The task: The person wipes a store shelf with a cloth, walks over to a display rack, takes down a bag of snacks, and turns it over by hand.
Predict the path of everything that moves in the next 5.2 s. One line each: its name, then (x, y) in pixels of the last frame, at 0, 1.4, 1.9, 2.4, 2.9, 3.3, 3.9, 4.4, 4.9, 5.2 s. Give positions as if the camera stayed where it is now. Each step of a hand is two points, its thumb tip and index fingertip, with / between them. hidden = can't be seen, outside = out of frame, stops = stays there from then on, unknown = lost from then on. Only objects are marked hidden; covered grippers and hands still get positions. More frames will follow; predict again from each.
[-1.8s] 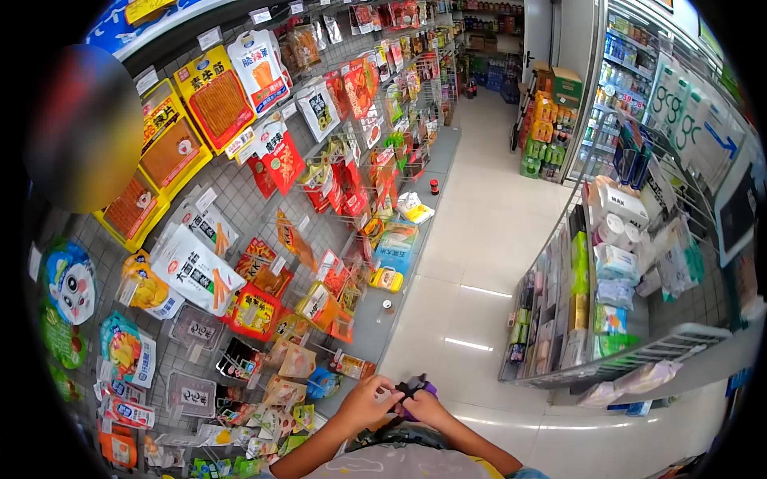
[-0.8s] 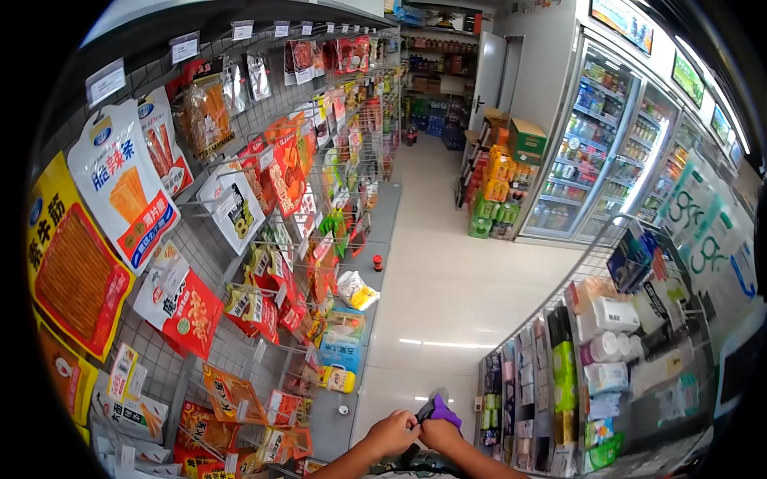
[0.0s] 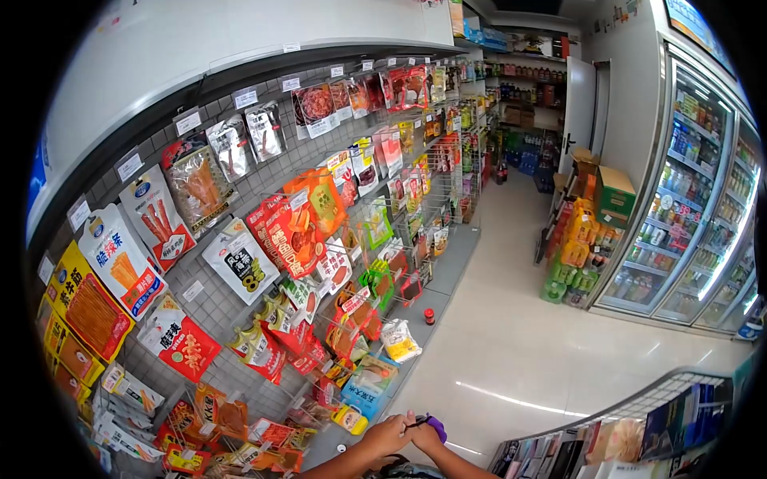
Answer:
purple and gray cloth: (433, 428) (464, 290) (486, 266) (508, 244) (511, 220) (501, 202) (487, 191) (508, 189) (480, 175) (473, 169)
left hand: (413, 433)/(407, 425) (446, 279)/(443, 278) (477, 255)/(471, 256) (504, 239)/(502, 240) (512, 217)/(506, 218) (492, 205)/(492, 205) (482, 189)/(481, 190) (487, 170)/(485, 171) (471, 174)/(467, 176) (444, 170)/(442, 172)
right hand: (408, 415)/(406, 430) (445, 300)/(446, 307) (463, 276)/(461, 283) (492, 244)/(490, 255) (509, 212)/(507, 215) (489, 198)/(493, 201) (477, 187)/(481, 195) (501, 190)/(507, 187) (474, 174)/(481, 173) (474, 170)/(478, 170)

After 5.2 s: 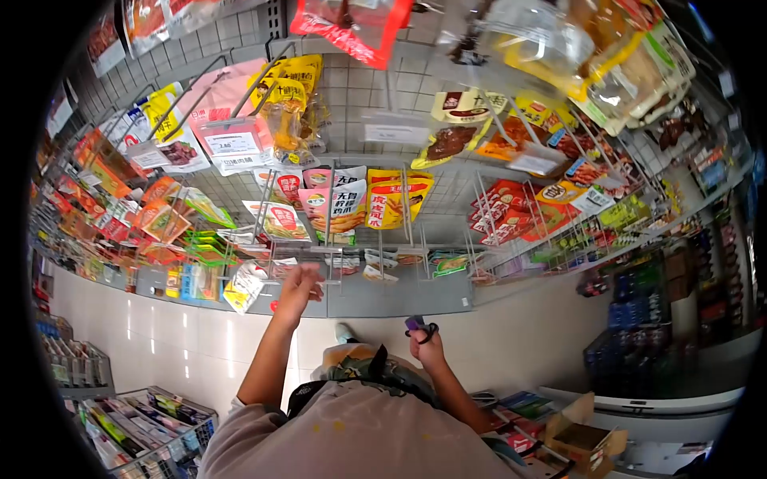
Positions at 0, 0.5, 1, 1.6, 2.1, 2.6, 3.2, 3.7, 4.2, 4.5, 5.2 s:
purple and gray cloth: (417, 327) (409, 275) (416, 209) (435, 267) (472, 278) (489, 299) (499, 322) (498, 339) (438, 382) (396, 415) (310, 395)
left hand: (313, 273)/(317, 268) (294, 266)/(300, 265) (286, 311)/(291, 309) (420, 284)/(425, 252) (465, 301)/(459, 266) (478, 317)/(485, 302) (496, 325)/(502, 308) (492, 345)/(497, 327) (437, 390)/(433, 370) (391, 427)/(390, 404) (304, 390)/(309, 377)
right hand: (412, 330)/(418, 342) (419, 286)/(422, 301) (428, 182)/(444, 195) (473, 257)/(475, 272) (497, 272)/(503, 293) (510, 300)/(514, 322) (506, 336)/(504, 353) (506, 357)/(498, 367) (443, 388)/(435, 408) (399, 415)/(404, 439) (449, 392)/(437, 386)

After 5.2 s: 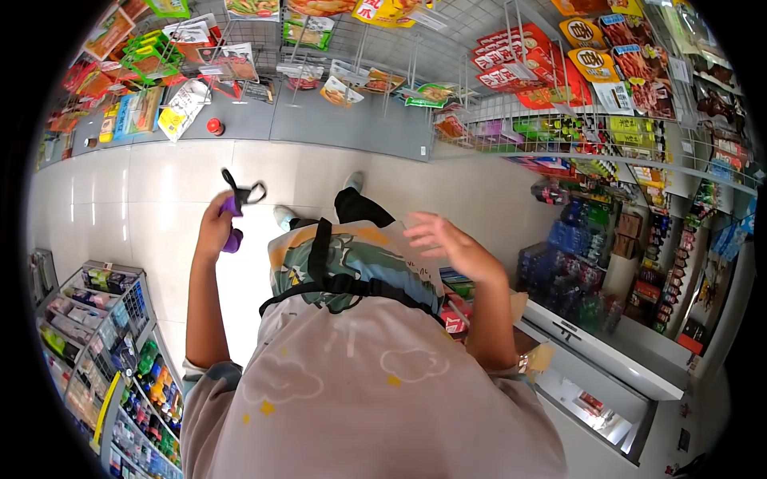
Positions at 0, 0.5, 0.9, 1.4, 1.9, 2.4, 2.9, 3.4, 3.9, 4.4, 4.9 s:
purple and gray cloth: (234, 218) (321, 285) (427, 286) hidden hidden hidden (456, 313) (457, 314) (460, 314) (447, 270) (462, 271)
red and white spicy fish snack bag: (449, 125) (449, 125) (449, 125) (449, 125) (450, 126) (449, 129) (455, 146) (453, 146) (455, 152) (452, 165) (454, 195)
left hand: (227, 211)/(235, 192) (319, 245)/(327, 259) (423, 268)/(421, 264) (440, 298)/(439, 295) (444, 295)/(443, 291) (438, 295)/(436, 291) (440, 292)/(441, 287) (441, 294)/(443, 290) (443, 291)/(444, 288) (451, 266)/(448, 263) (455, 222)/(454, 190)
right hand: (437, 222)/(414, 213) (481, 172)/(456, 190) (476, 159)/(476, 158) (472, 147)/(475, 143) (465, 140)/(468, 132) (466, 130)/(469, 132) (470, 131)/(469, 143) (475, 131)/(471, 141) (471, 163)/(469, 159) (467, 180)/(467, 172) (513, 227)/(500, 201)

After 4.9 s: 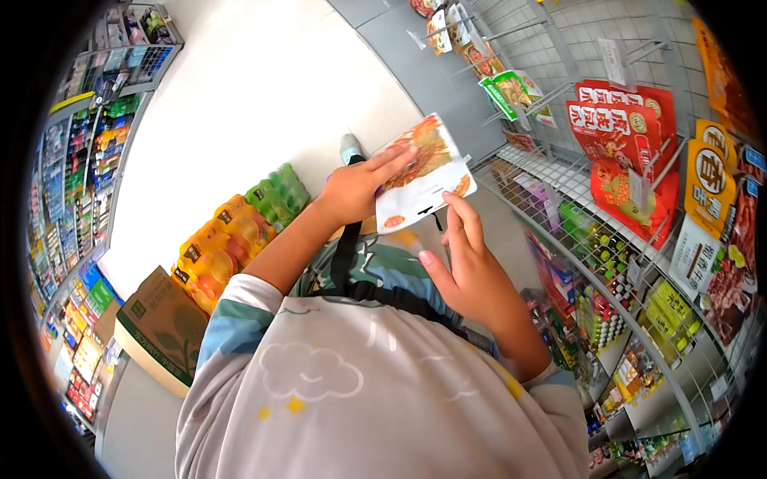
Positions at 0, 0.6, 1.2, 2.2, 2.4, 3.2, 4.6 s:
purple and gray cloth: (319, 239) (260, 232) (292, 266) (330, 288) (330, 287) (346, 329) (328, 351)
red and white spicy fish snack bag: (419, 171) (391, 196) (450, 185) (530, 200) (515, 209) (478, 238) (489, 313)
left hand: (384, 193)/(413, 149) (350, 168)/(390, 147) (365, 231)/(399, 203) (386, 250)/(400, 238) (380, 255)/(396, 239) (408, 293)/(428, 245) (394, 327)/(419, 294)
right hand: (428, 253)/(448, 204) (442, 210)/(428, 171) (477, 225)/(462, 182) (509, 266)/(503, 206) (505, 258)/(499, 206) (468, 281)/(473, 210) (479, 308)/(482, 261)

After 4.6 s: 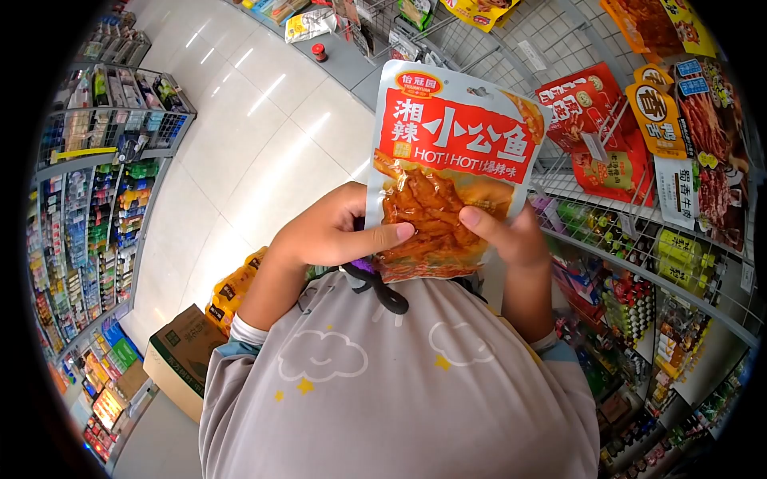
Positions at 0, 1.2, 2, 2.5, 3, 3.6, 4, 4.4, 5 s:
purple and gray cloth: (363, 266) (332, 262) (332, 254) (325, 264) (304, 267) (263, 265) (244, 263) (235, 269) (231, 261)
red and white spicy fish snack bag: (449, 171) (419, 173) (423, 166) (415, 171) (396, 174) (337, 175) (309, 178) (286, 173) (274, 172)
left hand: (407, 230)/(422, 216) (382, 189)/(397, 178) (385, 183)/(396, 172) (391, 226)/(405, 188) (361, 237)/(383, 199) (296, 238)/(323, 217) (278, 232)/(305, 207) (264, 237)/(279, 212) (254, 223)/(267, 205)
right hand: (464, 215)/(456, 181) (467, 221)/(446, 188) (472, 213)/(459, 178) (456, 211)/(435, 169) (414, 227)/(407, 180) (356, 215)/(357, 179) (324, 220)/(327, 184) (297, 217)/(304, 180) (289, 215)/(291, 193)

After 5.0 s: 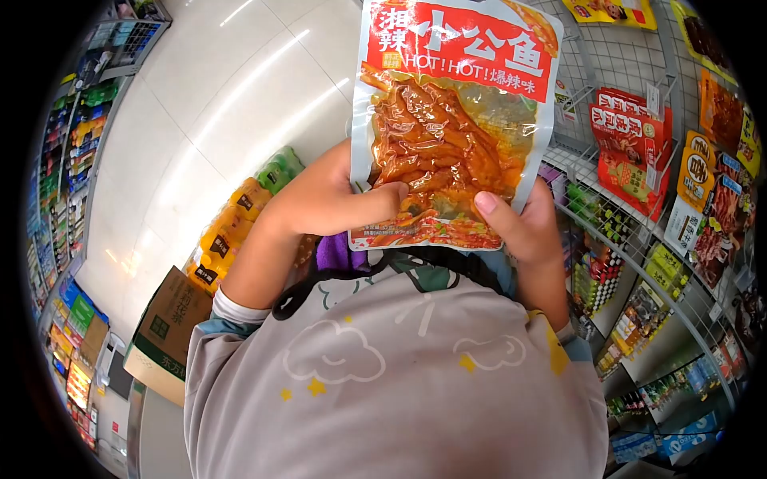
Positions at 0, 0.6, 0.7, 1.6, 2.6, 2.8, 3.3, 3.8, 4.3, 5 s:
purple and gray cloth: (338, 254) (318, 253) (312, 249) (276, 262) (286, 241) (292, 245) (295, 244) (290, 246) (287, 245) (295, 247)
red and white spicy fish snack bag: (449, 120) (423, 118) (418, 118) (393, 121) (384, 134) (388, 137) (388, 144) (379, 145) (372, 141) (367, 149)
left hand: (397, 193)/(417, 165) (385, 168)/(404, 141) (370, 158)/(391, 146) (337, 217)/(358, 198) (345, 161)/(363, 140) (347, 166)/(363, 143) (347, 156)/(367, 143) (348, 167)/(365, 147) (341, 159)/(352, 139) (343, 160)/(350, 144)
right hand: (479, 198)/(467, 159) (460, 185)/(443, 147) (461, 179)/(443, 141) (425, 168)/(418, 131) (416, 175)/(404, 138) (416, 170)/(406, 139) (414, 173)/(405, 139) (404, 179)/(391, 153) (399, 173)/(386, 149) (394, 176)/(380, 145)

